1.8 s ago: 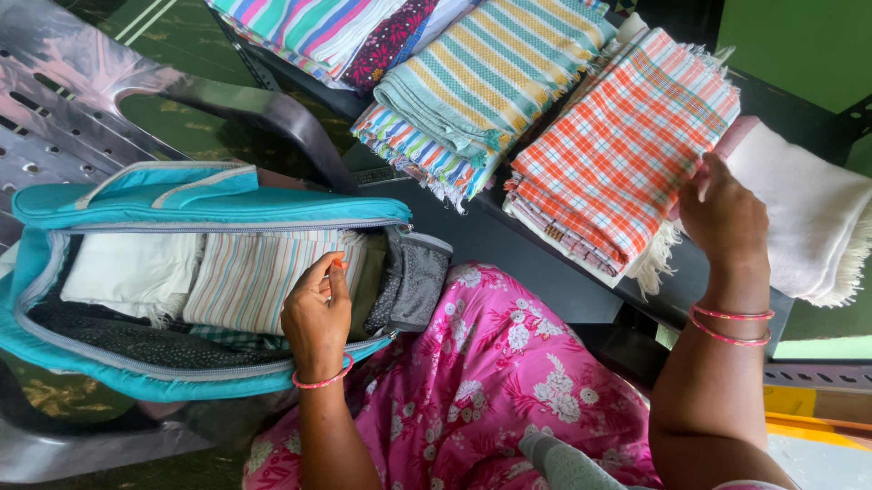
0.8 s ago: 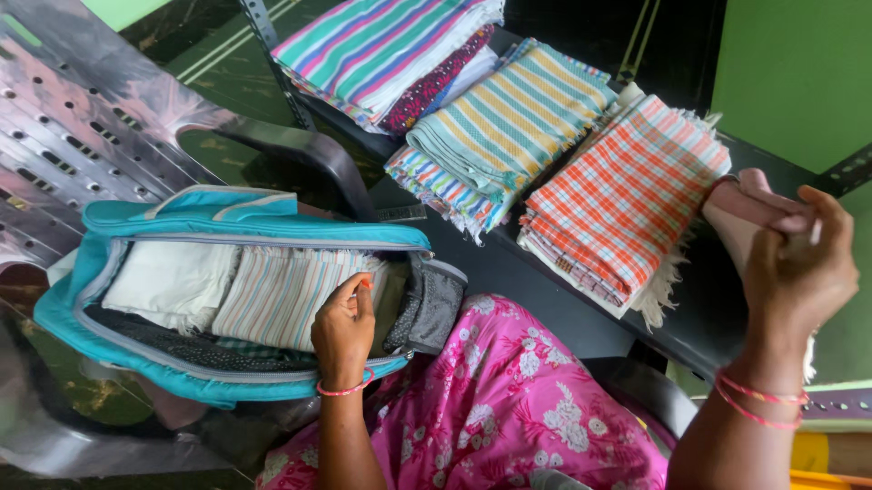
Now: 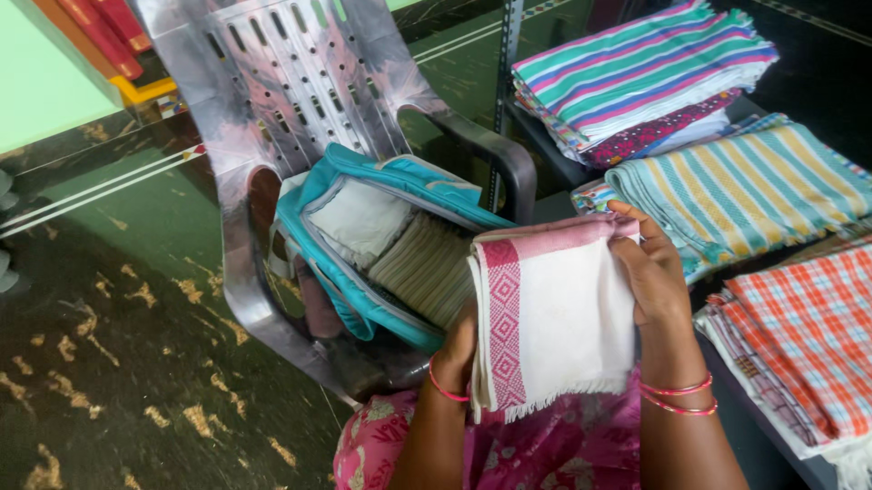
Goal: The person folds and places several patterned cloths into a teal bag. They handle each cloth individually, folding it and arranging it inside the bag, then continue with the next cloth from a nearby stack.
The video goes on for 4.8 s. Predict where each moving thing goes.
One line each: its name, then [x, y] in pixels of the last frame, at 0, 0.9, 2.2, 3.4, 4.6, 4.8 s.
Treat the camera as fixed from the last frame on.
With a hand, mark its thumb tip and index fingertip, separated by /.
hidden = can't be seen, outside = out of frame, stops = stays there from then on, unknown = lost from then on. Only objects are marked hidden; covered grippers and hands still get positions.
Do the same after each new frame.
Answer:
white cloth with maroon border: [556, 313] [535, 298] [421, 280] [407, 263] [413, 270] [410, 270]
left hand: [492, 294]/[506, 276] [501, 298]/[513, 298] [342, 222]/[332, 215] [372, 231]/[342, 208] [390, 246]/[352, 213] [392, 297]/[355, 248]
right hand: [610, 245]/[610, 206] [551, 305]/[566, 265] [501, 284]/[501, 273] [476, 280]/[481, 267] [468, 309]/[469, 277] [472, 292]/[474, 282]

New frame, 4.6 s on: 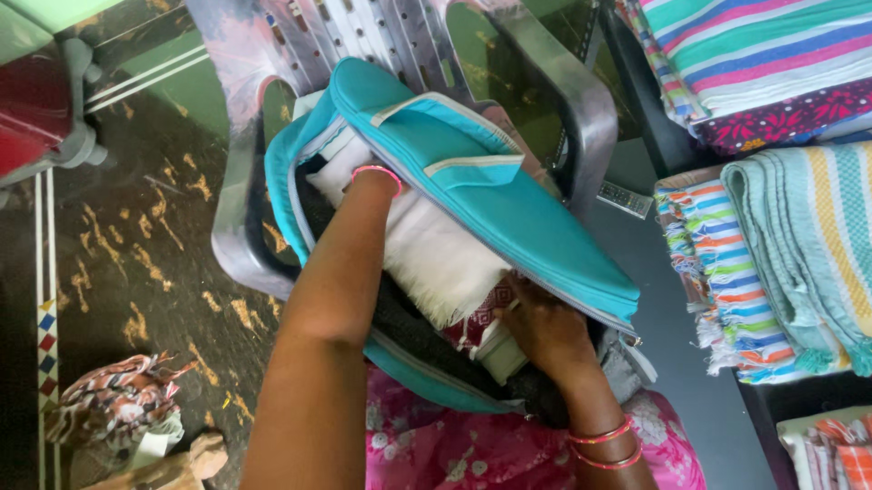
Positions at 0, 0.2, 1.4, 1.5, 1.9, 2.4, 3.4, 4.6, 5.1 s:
white cloth with maroon border: [436, 252] [428, 256] [419, 242] [419, 240] [402, 242] [411, 225] [429, 220] [435, 239] [463, 203]
teal bag: [456, 242] [456, 242] [456, 242] [456, 242] [456, 242] [442, 255] [442, 236] [454, 249] [466, 243]
left hand: [432, 192]/[394, 141] [418, 266]/[387, 192] [457, 296]/[440, 254] [466, 301]/[451, 258] [470, 307]/[457, 264] [470, 313]/[470, 313] [472, 320]/[460, 312] [452, 314]/[449, 310] [466, 321]/[458, 318]
right hand: [498, 315]/[510, 273] [508, 296]/[515, 281] [520, 299]/[540, 276] [520, 305]/[539, 284] [518, 302]/[537, 277] [426, 185]/[427, 162] [414, 117]/[430, 94] [376, 187]/[385, 149] [372, 225]/[360, 206]

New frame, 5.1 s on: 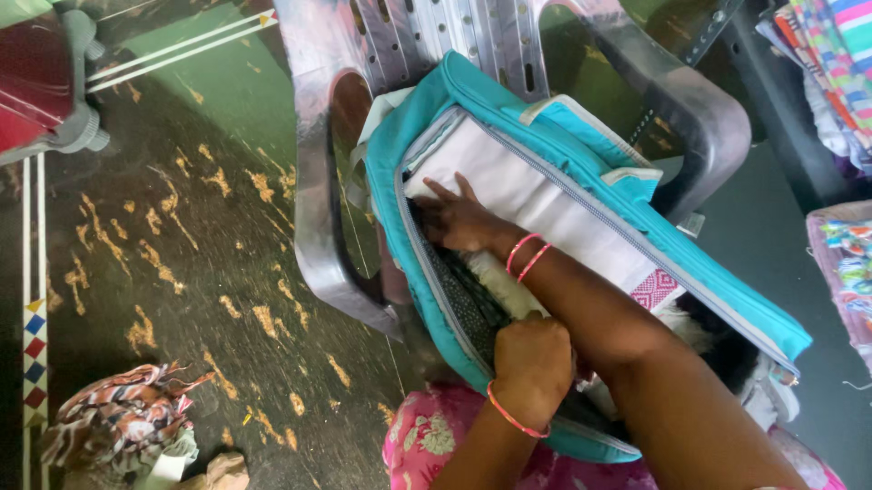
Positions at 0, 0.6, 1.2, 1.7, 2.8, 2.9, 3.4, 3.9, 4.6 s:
white cloth with maroon border: [545, 218] [512, 224] [512, 249] stops
yellow and teal striped towel: outside outside outside outside outside outside outside outside [865, 394]
teal bag: [572, 265] [564, 273] [572, 287] stops
left hand: [562, 351]/[550, 348] [563, 326]/[555, 326] [679, 364]/[668, 355] [759, 391]/[758, 343] [718, 376]/[717, 339] [717, 374]/[718, 338] [713, 374]/[716, 335] [746, 380]/[744, 352] [807, 446]/[824, 394]
right hand: [435, 238]/[418, 215] [532, 290]/[535, 238] [787, 434]/[744, 391] outside outside outside outside outside outside

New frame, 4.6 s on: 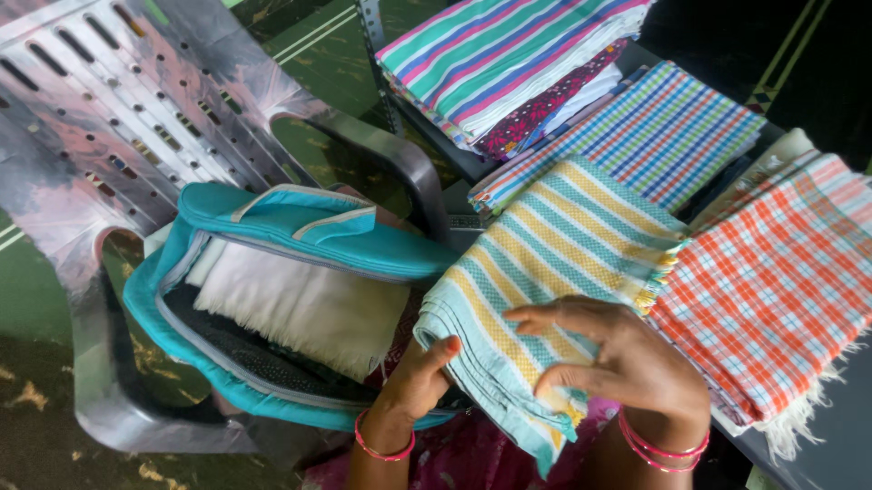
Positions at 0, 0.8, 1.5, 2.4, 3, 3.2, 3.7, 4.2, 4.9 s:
yellow and teal striped towel: [552, 293] [563, 335] [446, 328] [303, 300] [274, 284] [273, 290] [255, 284] stops
left hand: [446, 336]/[477, 302] [488, 423]/[499, 359] [342, 308]/[350, 288] [255, 327]/[233, 331] [254, 321]/[229, 322] [255, 323]/[227, 322] [260, 321]/[229, 319] [254, 326]/[228, 323] [307, 327]/[260, 298]
right hand: [532, 391]/[510, 312] [636, 311]/[608, 300] [492, 345]/[484, 307] [315, 261]/[311, 230] [291, 243]/[285, 220] [269, 253]/[263, 223] [248, 252]/[248, 215] [246, 274]/[242, 223] [333, 250]/[323, 267]

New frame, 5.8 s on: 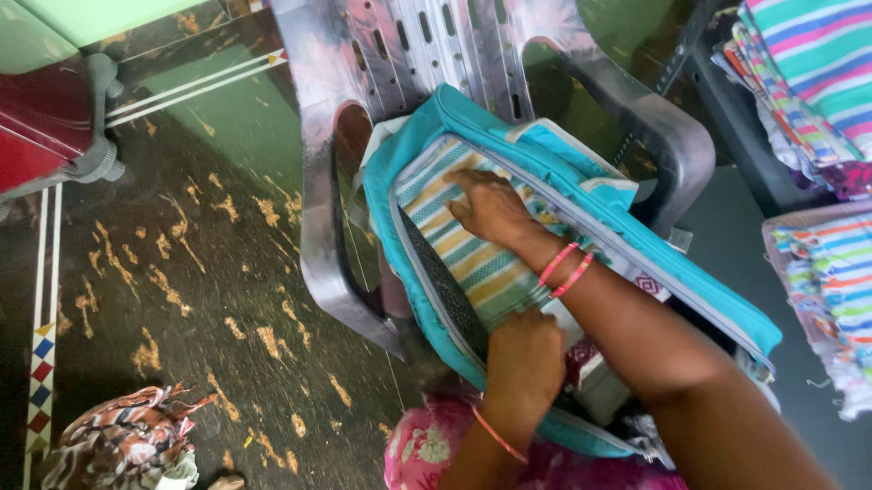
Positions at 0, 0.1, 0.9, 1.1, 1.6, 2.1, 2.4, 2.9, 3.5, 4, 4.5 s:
yellow and teal striped towel: [477, 238] [468, 238] [480, 255] [478, 249] [482, 250] [497, 233] [498, 244] [478, 225] [495, 256] stops
teal bag: [559, 279] [560, 274] [548, 271] [547, 267] [542, 259] [545, 258] [555, 272] [537, 272] [554, 279] stops
left hand: [558, 338]/[548, 338] [565, 369]/[563, 364] [563, 367]/[557, 364] [561, 369]/[558, 364] [546, 347]/[538, 346] [541, 346]/[535, 342] [541, 343]/[535, 343] [542, 328]/[531, 338] [651, 340]/[634, 286] [694, 347]/[674, 278] [692, 340]/[667, 272]
right hand: [451, 204]/[451, 175] [442, 164]/[457, 142] [454, 181]/[475, 151] [450, 163]/[466, 129] [434, 180]/[454, 164] [416, 207]/[433, 172] [431, 218]/[439, 177] [490, 258]/[495, 216] [654, 407]/[638, 360] [833, 290]/[817, 273] [829, 296]/[813, 272]

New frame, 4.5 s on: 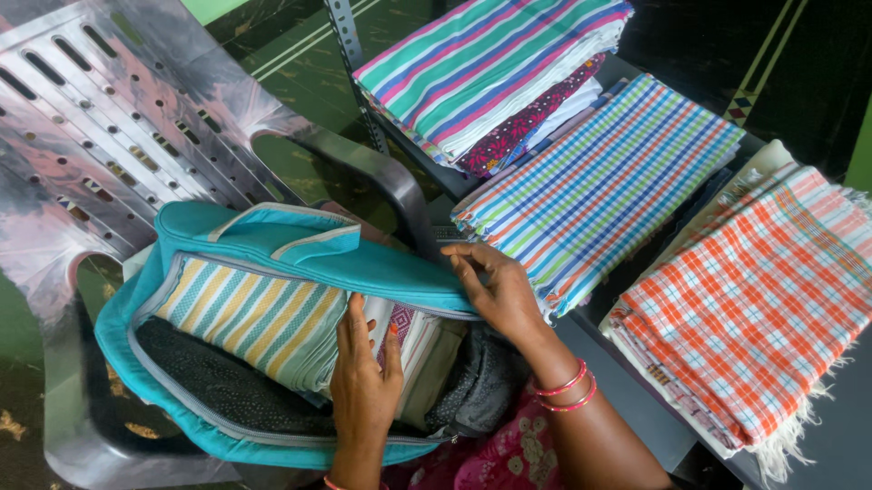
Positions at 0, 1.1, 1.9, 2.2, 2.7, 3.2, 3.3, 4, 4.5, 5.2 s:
orange plaid cloth: [749, 302] [749, 302] [735, 289] [733, 294] [532, 304] [371, 316] [371, 309] [338, 326] [354, 321] [473, 385]
left hand: [394, 332]/[352, 291] [594, 357]/[601, 333] [667, 325]/[683, 296] [704, 323]/[746, 313] [437, 280]/[430, 272] [223, 344]/[241, 340] [224, 343]/[240, 337] [215, 366]/[194, 346] [247, 370]/[237, 337] [390, 421]/[375, 341]
right hand: [455, 263]/[448, 249] [450, 258]/[440, 244] [451, 261]/[439, 245] [448, 261]/[437, 245] [466, 240]/[433, 234] [522, 257]/[457, 261] [494, 273]/[451, 262] [401, 311]/[403, 295] [412, 306]/[411, 289] [540, 345]/[510, 336]

